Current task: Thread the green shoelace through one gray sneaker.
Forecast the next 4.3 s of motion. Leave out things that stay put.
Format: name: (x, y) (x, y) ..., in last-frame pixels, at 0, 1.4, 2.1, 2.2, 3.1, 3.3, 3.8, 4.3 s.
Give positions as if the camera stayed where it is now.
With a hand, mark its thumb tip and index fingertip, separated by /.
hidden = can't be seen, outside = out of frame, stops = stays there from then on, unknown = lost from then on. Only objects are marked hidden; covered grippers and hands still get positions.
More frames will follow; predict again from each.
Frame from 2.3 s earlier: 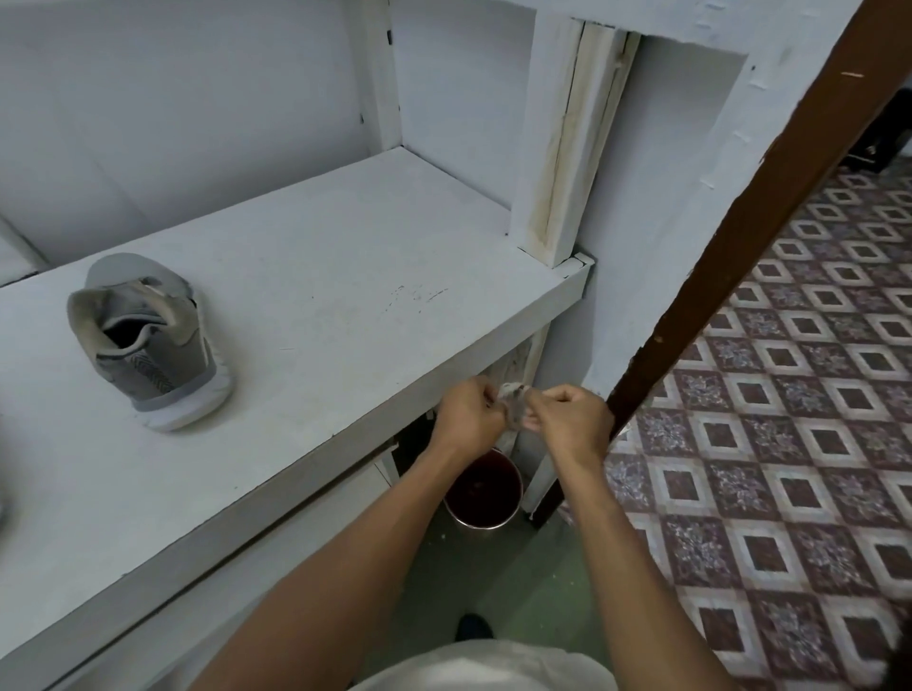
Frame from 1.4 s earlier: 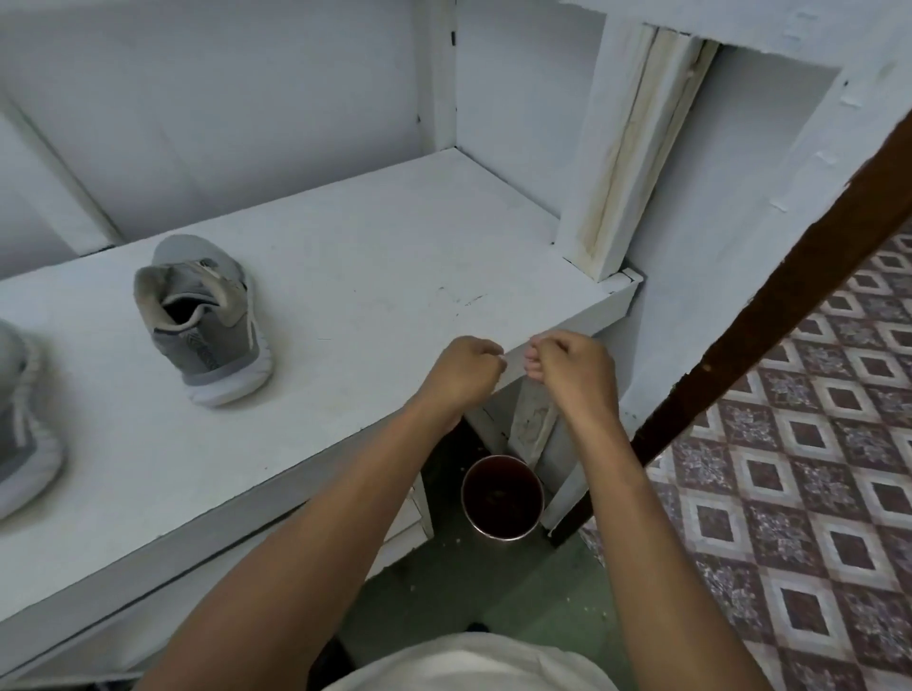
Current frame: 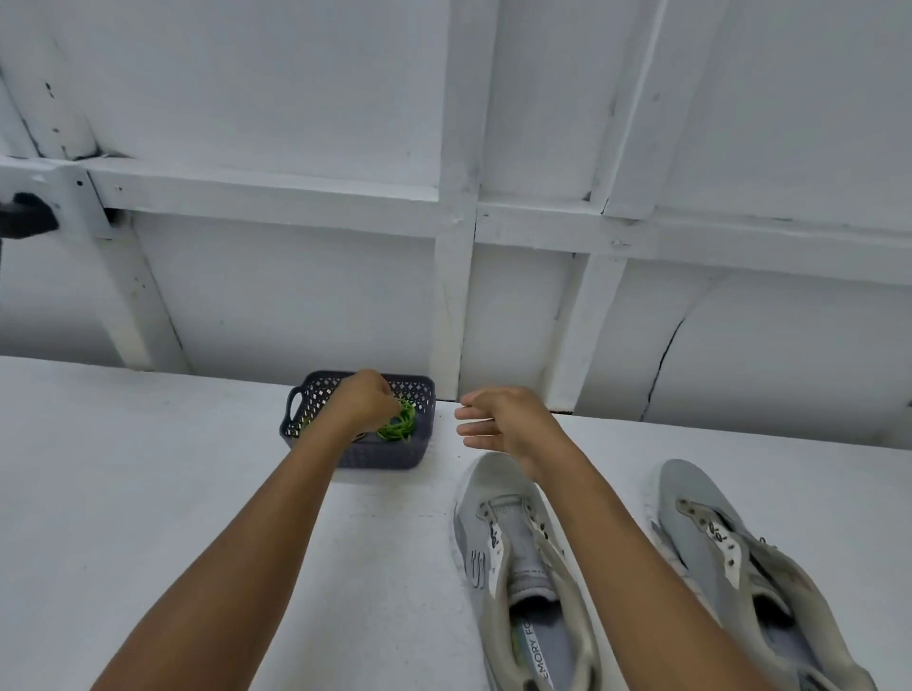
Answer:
green shoelace: (398, 420) (593, 371) (680, 492) (672, 487) (633, 485) (630, 493) (643, 497) (691, 508)
gray sneaker: (752, 587) (752, 587) (752, 587) (752, 587) (752, 587) (752, 587) (843, 668) outside
left hand: (387, 407)/(389, 415) (600, 344)/(598, 353) (675, 441)/(649, 382) (724, 454)/(709, 428) (699, 382)/(697, 402) (664, 404)/(669, 392) (750, 533)/(750, 532) (813, 551)/(820, 571)
right hand: (474, 400)/(464, 404) (627, 364)/(608, 359) (717, 406)/(715, 414) (724, 403)/(718, 411) (779, 412)/(772, 424) (735, 495)/(760, 505) (830, 558)/(819, 562) (848, 559)/(819, 529)

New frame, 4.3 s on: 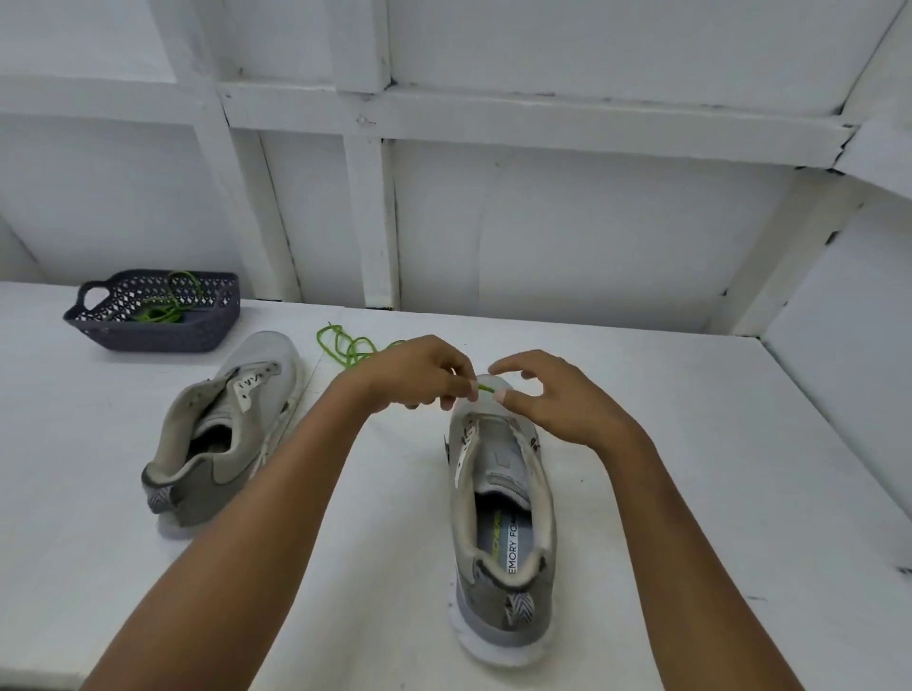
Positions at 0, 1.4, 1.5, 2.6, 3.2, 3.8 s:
green shoelace: (353, 349) (353, 359) (356, 359) (371, 361) stops
left hand: (472, 387)/(471, 401) (441, 402)/(447, 411) (439, 401)/(441, 409) (490, 411)/(490, 409) (500, 357)/(497, 363) (506, 412)/(507, 413)
right hand: (496, 391)/(489, 371) (483, 428)/(477, 423) (486, 426)/(475, 420) (518, 402)/(516, 406) (494, 431)/(522, 430) (527, 428)/(516, 431)

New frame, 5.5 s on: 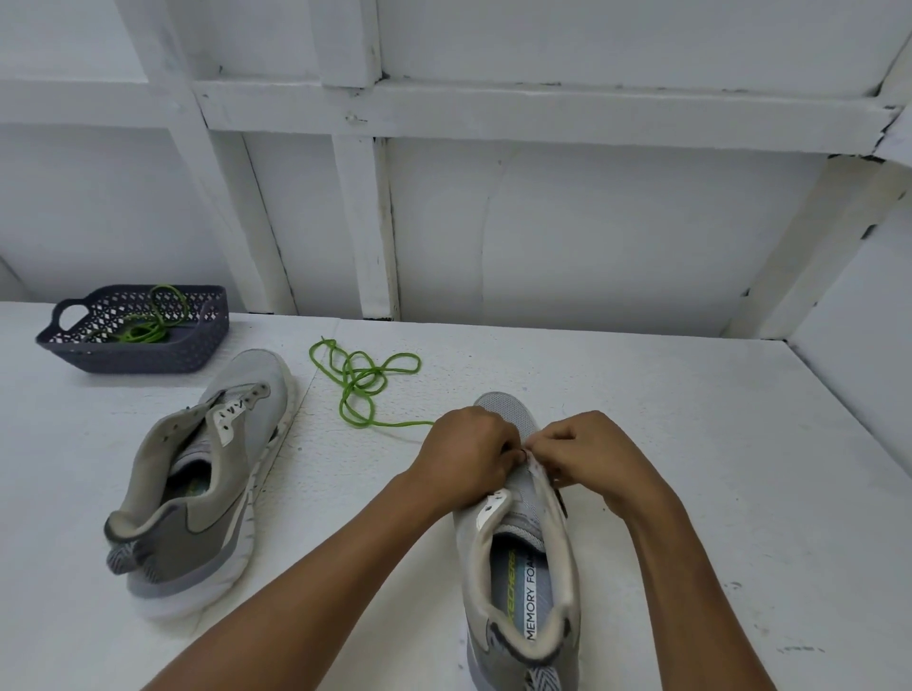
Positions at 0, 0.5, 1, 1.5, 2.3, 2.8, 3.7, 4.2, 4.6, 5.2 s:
green shoelace: (363, 380) (363, 381) (369, 381) (354, 388) (498, 447) (506, 442) (500, 441) (519, 446) (505, 447) (480, 442)
gray sneaker: (517, 553) (518, 542) (518, 543) (519, 544) (520, 545) (524, 543) (519, 533) stops
left hand: (523, 444)/(516, 447) (517, 449)/(517, 430) (513, 463)/(508, 423) (514, 463)/(508, 421) (513, 466)/(507, 422) (514, 464)/(506, 422) (369, 390)/(376, 383) (365, 393)/(372, 399) (428, 364)/(448, 359) (397, 413)/(424, 403)
right hand: (535, 450)/(523, 457) (593, 399)/(593, 393) (560, 427)/(560, 436) (544, 431)/(547, 445) (533, 429)/(547, 438) (605, 379)/(602, 396) (643, 464)/(629, 454) (627, 470)/(619, 458) (536, 402)/(507, 369) (519, 404)/(500, 384)

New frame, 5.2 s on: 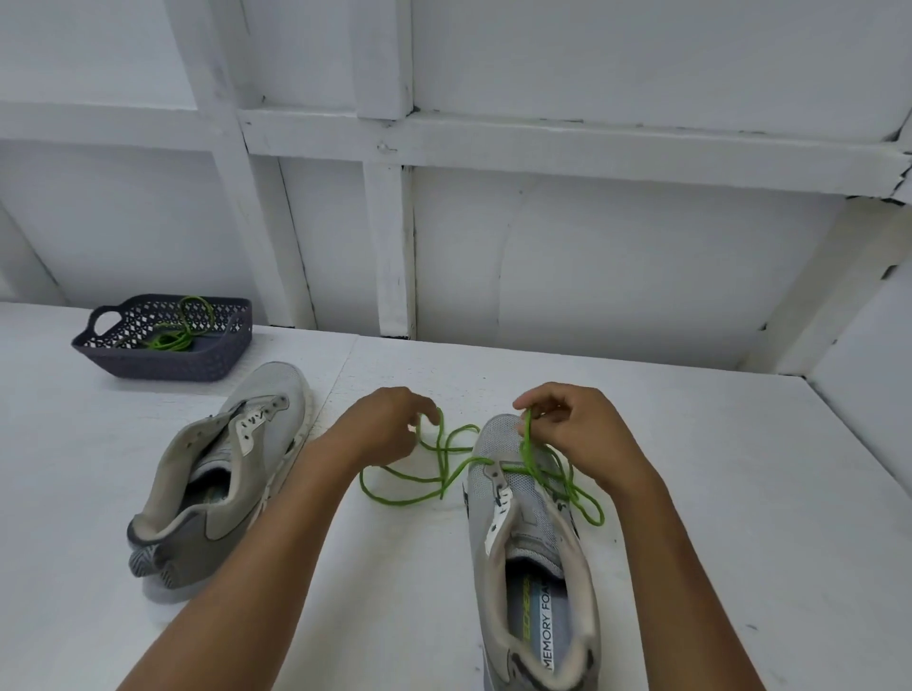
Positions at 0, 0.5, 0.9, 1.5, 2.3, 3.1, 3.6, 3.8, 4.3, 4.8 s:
green shoelace: (492, 464) (502, 467) (510, 461) (532, 446) (534, 451) (523, 433) (526, 425) (533, 435) (517, 420) (531, 426)
left hand: (411, 432)/(438, 423) (435, 391)/(446, 382) (466, 355)/(459, 369) (514, 347)/(517, 347) (514, 346)/(518, 350) (542, 325)/(544, 336) (511, 286)/(509, 319) (536, 334)/(535, 372) (483, 293)/(489, 313) (531, 318)/(530, 330)
right hand: (532, 429)/(514, 408) (543, 393)/(525, 384) (530, 369)/(510, 378) (519, 364)/(499, 358) (516, 367)/(499, 363) (530, 340)/(509, 352) (541, 344)/(524, 360) (533, 347)/(516, 366) (524, 363)/(507, 379) (526, 361)/(507, 377)

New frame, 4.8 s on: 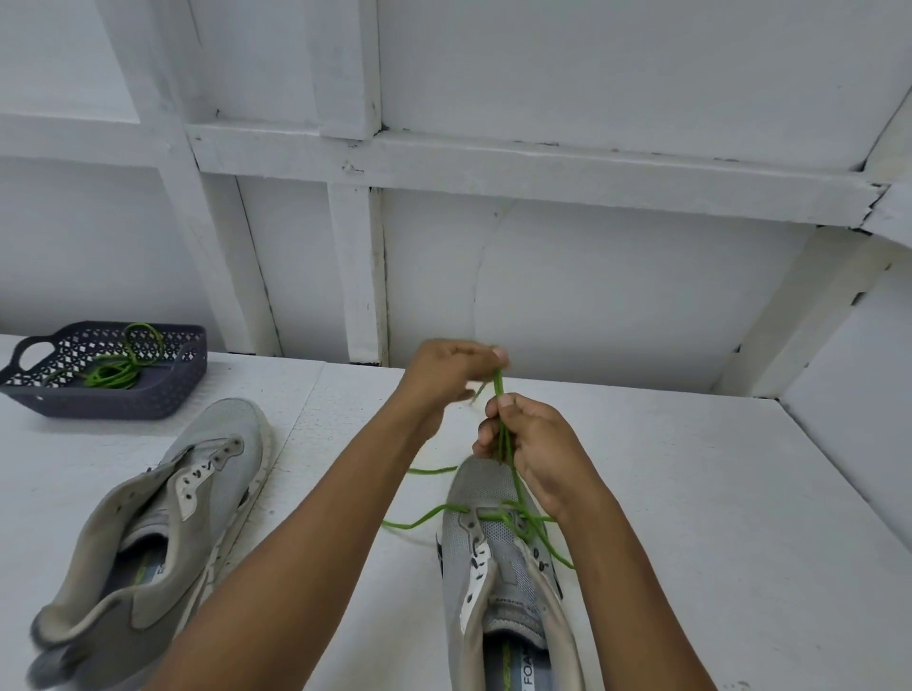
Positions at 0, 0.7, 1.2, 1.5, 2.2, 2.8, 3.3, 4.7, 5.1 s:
green shoelace: (509, 470) (508, 468) (507, 444) (506, 450) (492, 425) (492, 425) (501, 448) (501, 440) (494, 524)
left hand: (507, 353)/(506, 364) (508, 378)/(506, 390) (505, 331)/(497, 368) (510, 373)/(510, 386) (499, 305)/(498, 342) (492, 313)/(494, 326) (475, 400)/(480, 419) (482, 425)/(486, 439) (379, 316)/(395, 346)
right hand: (503, 399)/(483, 418) (504, 393)/(485, 412) (507, 389)/(488, 408) (503, 393)/(484, 413) (496, 393)/(480, 413) (494, 407)/(476, 425) (500, 406)/(483, 423) (513, 381)/(492, 399) (570, 363)/(568, 377)

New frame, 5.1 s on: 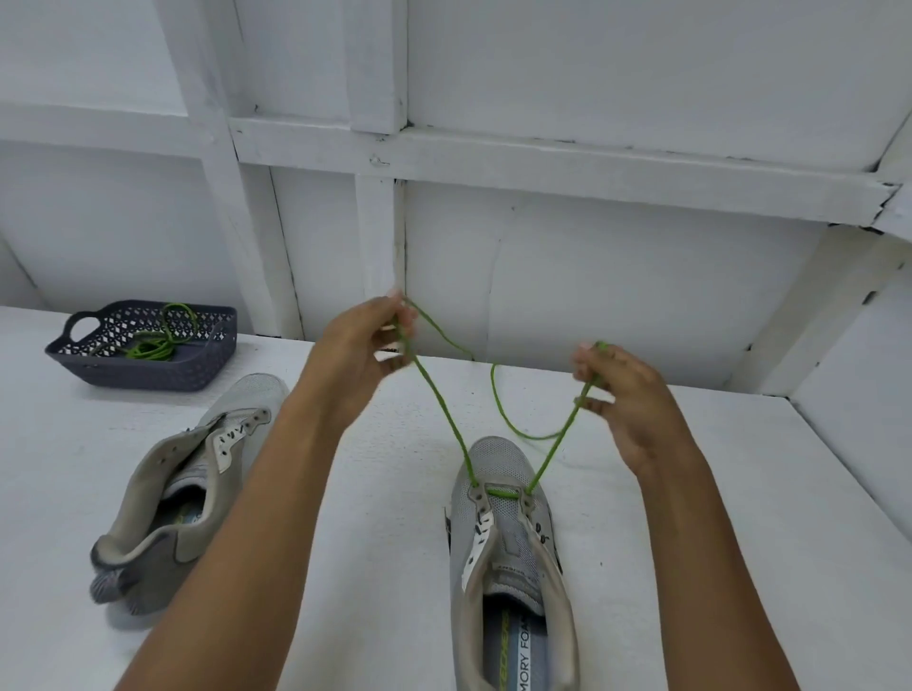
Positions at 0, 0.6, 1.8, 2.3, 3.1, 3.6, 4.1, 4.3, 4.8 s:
green shoelace: (502, 490) (501, 492) (499, 509) (502, 492) stops
gray sneaker: (509, 577) (509, 577) (509, 577) (509, 577) (509, 607) stops
left hand: (401, 294)/(415, 322) (373, 408)/(363, 428) (432, 385)/(428, 389) (432, 381)/(450, 359) (464, 468)/(460, 482) (473, 465)/(469, 480) (479, 476)/(473, 476) (472, 482)/(474, 479) (472, 471)/(466, 480)
right hand: (579, 345)/(576, 358) (596, 438)/(605, 464) (545, 407)/(544, 414) (585, 411)/(585, 419) (541, 477)/(540, 499) (541, 477)/(545, 496) (532, 501)/(536, 498) (540, 500)/(544, 494) (525, 492)/(530, 495)

